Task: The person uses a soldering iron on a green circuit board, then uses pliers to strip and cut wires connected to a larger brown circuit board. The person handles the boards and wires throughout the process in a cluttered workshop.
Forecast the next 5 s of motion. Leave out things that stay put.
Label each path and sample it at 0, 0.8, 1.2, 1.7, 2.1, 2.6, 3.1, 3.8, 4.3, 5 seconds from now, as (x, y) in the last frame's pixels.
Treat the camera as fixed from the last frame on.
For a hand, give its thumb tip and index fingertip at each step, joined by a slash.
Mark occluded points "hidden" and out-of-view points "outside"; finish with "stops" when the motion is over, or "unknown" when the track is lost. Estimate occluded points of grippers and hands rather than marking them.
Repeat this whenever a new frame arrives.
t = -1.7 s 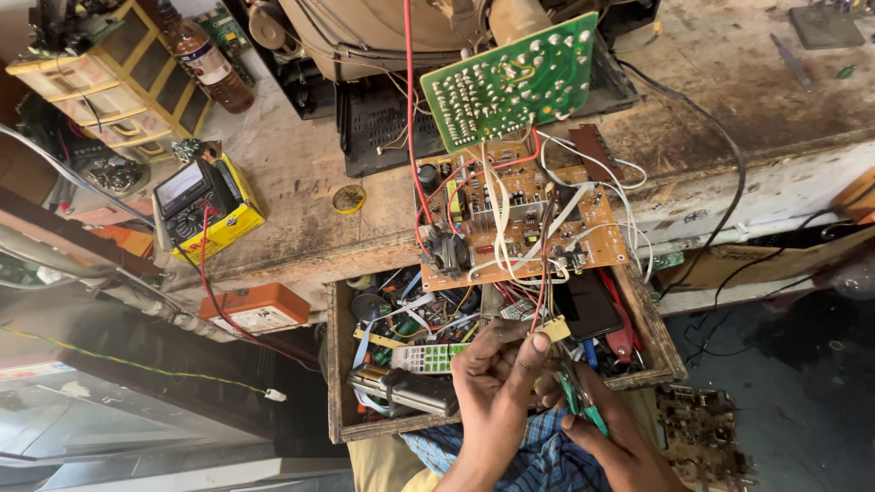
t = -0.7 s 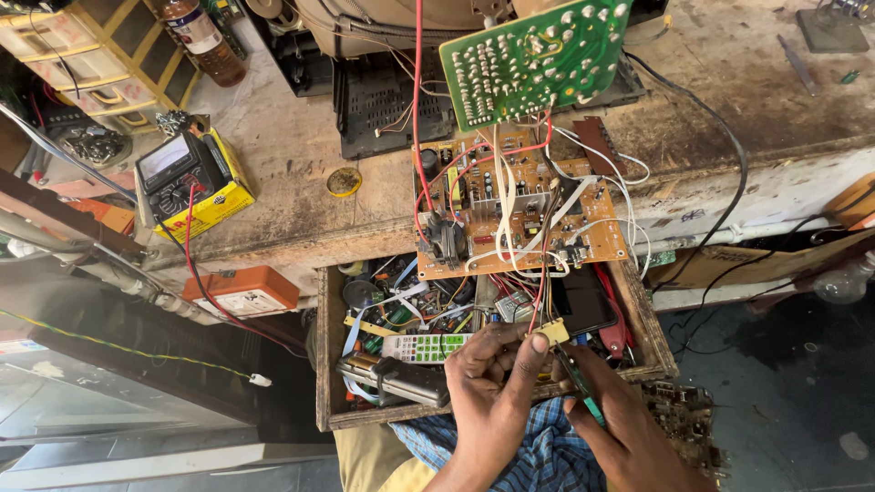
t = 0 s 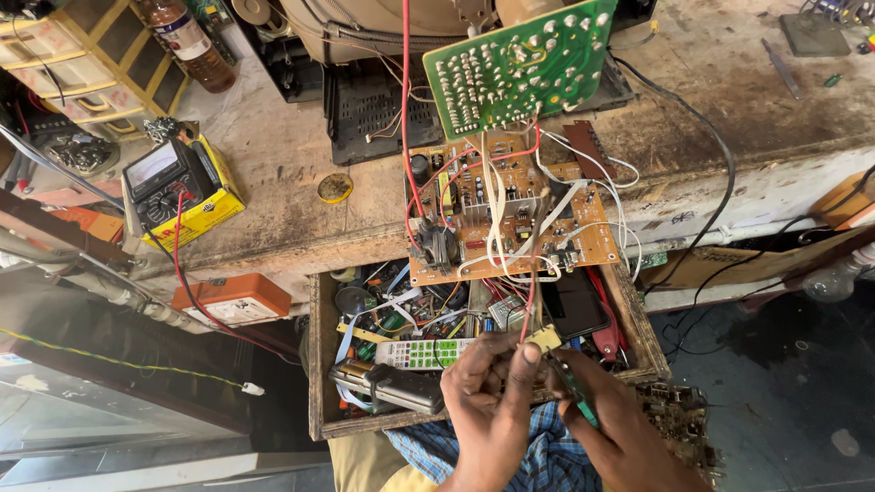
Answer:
green-handled wire cutter pliers: (574, 391) (573, 382) (572, 381) (574, 378) (570, 381) (572, 381) (570, 381) (572, 374) (575, 371) (582, 373)
cream plastic connector: (543, 340) (533, 328) stops
left hand: (531, 347)/(531, 341) (522, 338)/(524, 332) (522, 338)/(524, 332) (522, 341)/(524, 335) (519, 342)/(522, 330) (520, 345)/(525, 338) (519, 343)/(520, 336) (520, 340)/(522, 334) (524, 345)/(505, 354) (533, 348)/(527, 351)
right hand: (565, 404)/(564, 351) (564, 396)/(561, 340) (561, 393)/(556, 338) (569, 393)/(561, 352) (566, 394)/(561, 345) (556, 385)/(554, 343) (554, 389)/(555, 346) (552, 376)/(560, 328) (555, 364)/(563, 332) (558, 366)/(563, 346)

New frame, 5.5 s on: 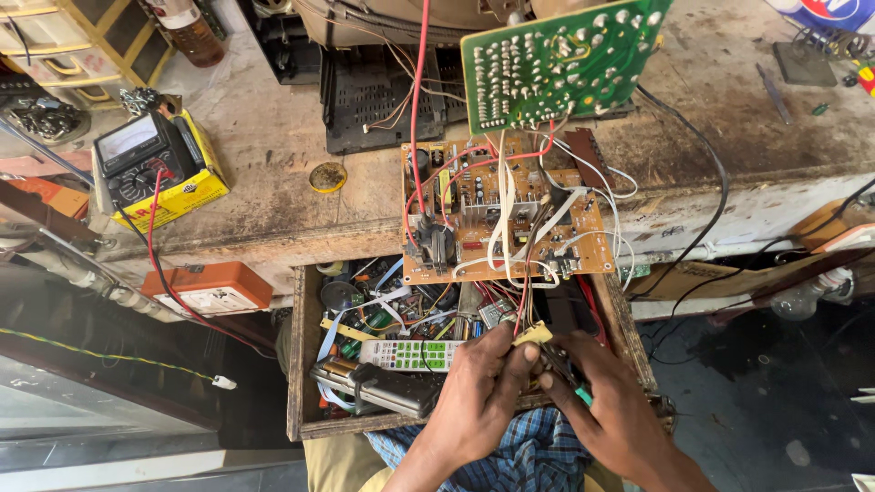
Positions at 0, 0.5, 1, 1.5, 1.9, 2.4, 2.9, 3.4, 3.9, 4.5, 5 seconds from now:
green-handled wire cutter pliers: (570, 379) (567, 379) (566, 382) (570, 386) (589, 380) (607, 392) (632, 389) (646, 346) (608, 318) (608, 371) (597, 368)
cream plastic connector: (533, 335) (530, 339) (533, 338) (528, 346) (523, 354) (548, 359) (550, 357) (557, 336) (513, 304) (525, 312) (545, 322)
left hand: (533, 350)/(520, 364) (528, 355)/(506, 367) (528, 353)/(512, 362) (527, 370)/(521, 369) (522, 367)/(533, 367) (550, 376)/(565, 349) (542, 349)/(564, 342) (540, 344)/(553, 334) (500, 313)/(513, 314) (520, 323)/(531, 325) (542, 332)/(551, 331)
right hand: (551, 376)/(553, 343) (548, 370)/(552, 355) (541, 380)/(541, 349) (549, 382)/(550, 370) (564, 379)/(552, 358) (566, 374)/(571, 353) (585, 378)/(587, 350) (576, 337)/(591, 318) (554, 320)/(565, 296) (584, 359)/(593, 329) (583, 367)/(592, 335)

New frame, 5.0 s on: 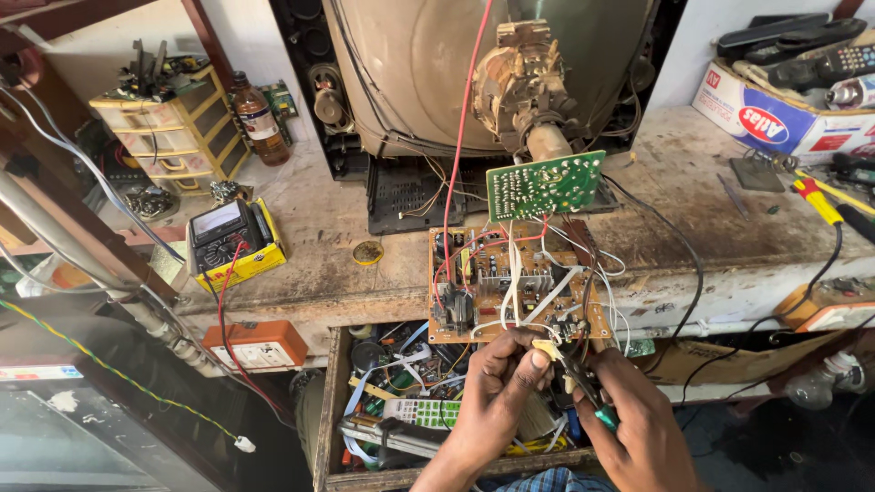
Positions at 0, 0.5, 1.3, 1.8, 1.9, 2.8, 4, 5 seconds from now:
green-handled wire cutter pliers: (591, 394) (599, 399) (597, 405) (597, 405) (597, 406) (596, 409) (622, 385) (595, 386)
cream plastic connector: (545, 348) (556, 355) (561, 360) (560, 361) (561, 363) (567, 368) (554, 357) (559, 357)
left hand: (543, 355)/(551, 357) (553, 358)/(559, 366) (558, 364)/(562, 373) (559, 366)/(563, 373) (561, 369)/(565, 374) (568, 376)/(570, 374) (552, 360)/(561, 367) (547, 352)/(555, 370)
right hand: (579, 393)/(585, 366) (587, 398)/(593, 377) (587, 408)/(586, 361) (589, 407)/(586, 359) (592, 409)/(592, 363) (588, 418)/(589, 370) (609, 395)/(613, 361) (589, 396)/(597, 346)

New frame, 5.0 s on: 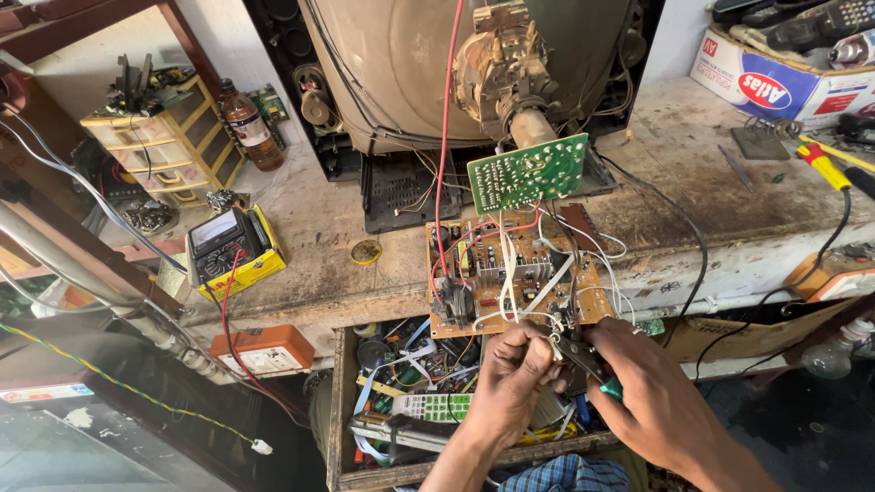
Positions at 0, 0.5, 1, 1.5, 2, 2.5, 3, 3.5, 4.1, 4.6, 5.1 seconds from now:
green-handled wire cutter pliers: (595, 372) (596, 380) (597, 374) (601, 372) (614, 381) (661, 341) (617, 174) (628, 214) (643, 276) (636, 311) (614, 326)
cream plastic connector: (555, 346) (557, 348) (559, 350) (558, 360) (574, 369) (608, 375) hidden hidden hidden (559, 354) (539, 345)
cream connector piece with red and brown wires: hidden hidden hidden hidden hidden hidden hidden hidden (582, 325) (599, 383) (582, 398)
left hand: (542, 343)/(552, 360) (557, 346)/(559, 364) (542, 340)/(550, 366) (547, 343)/(556, 365) (562, 353)/(568, 374) (608, 385)/(616, 381) (590, 373)/(590, 342) (584, 388)/(588, 369) (575, 375)/(561, 333) (561, 364)/(567, 363) (536, 352)/(548, 353)
right hand: (590, 383)/(595, 332) (590, 392)/(596, 359) (594, 387)/(595, 342) (600, 385)/(603, 339) (606, 395)/(611, 376) (627, 350)/(625, 329) (599, 188)/(609, 185) (543, 159)/(545, 160) (610, 296)/(615, 290) (601, 329)/(599, 323) (586, 339)/(580, 326)

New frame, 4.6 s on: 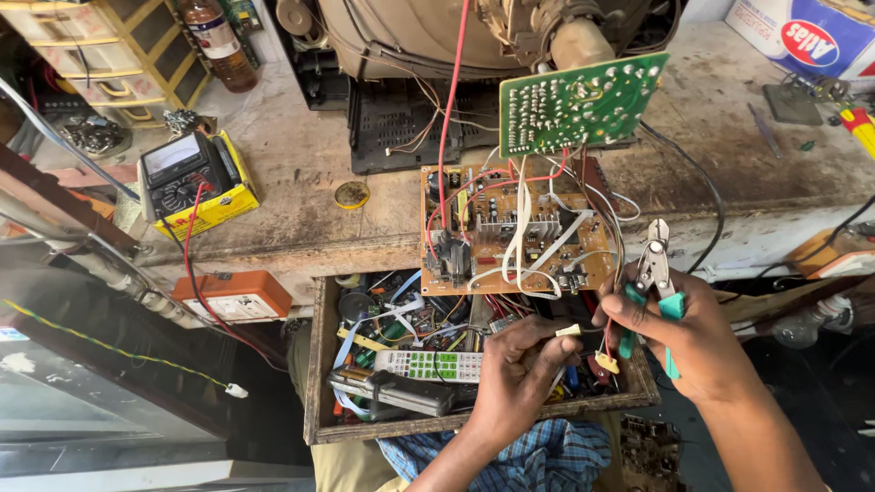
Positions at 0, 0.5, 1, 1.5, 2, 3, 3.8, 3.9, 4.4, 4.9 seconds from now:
green-handled wire cutter pliers: (656, 287) (629, 302) (630, 305) (607, 347) (608, 349) (602, 354) stops
cream plastic connector: (567, 331) (548, 321) (549, 324) (550, 320) (550, 318) (551, 325) stops
cream connector piece with red and brown wires: (607, 362) (585, 378) (575, 375) (570, 364) stops
left hand: (569, 343)/(575, 340) (545, 329)/(556, 331) (537, 325)/(552, 331) (541, 323)/(552, 326) (539, 320)/(558, 322) (541, 324)/(560, 318) (549, 330)/(566, 321) (547, 331)/(565, 319) (554, 337)/(570, 316) (553, 335)/(567, 318)
right hand: (615, 304)/(611, 297) (597, 315)/(590, 300) (595, 314)/(589, 299) (600, 360)/(601, 305) (600, 364)/(599, 320) (592, 364)/(591, 342) (596, 364)/(592, 329) (594, 363)/(588, 334) (586, 367)/(586, 328) (590, 368)/(592, 343)

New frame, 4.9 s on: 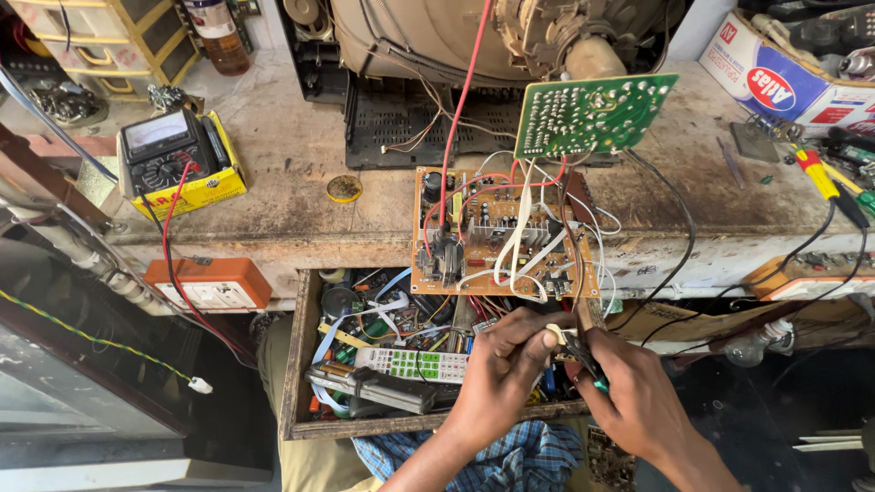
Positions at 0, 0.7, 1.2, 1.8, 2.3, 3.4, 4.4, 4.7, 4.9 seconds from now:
cream plastic connector: (556, 333) (556, 337) (559, 348) (561, 348) (558, 350) (564, 356) (555, 357) stops
left hand: (555, 340)/(568, 325) (554, 343)/(553, 344) (559, 352)/(557, 353) (554, 349)/(556, 347) (561, 355)/(559, 352) (567, 363)/(565, 367) (550, 348)/(554, 364) stops
right hand: (581, 376)/(585, 353) (571, 380)/(567, 339) (581, 391)/(572, 356) (578, 390)/(569, 351) (583, 390)/(578, 362) (585, 391)/(590, 376) (585, 383)/(587, 331) (584, 379)/(591, 346) (583, 380)/(589, 361)

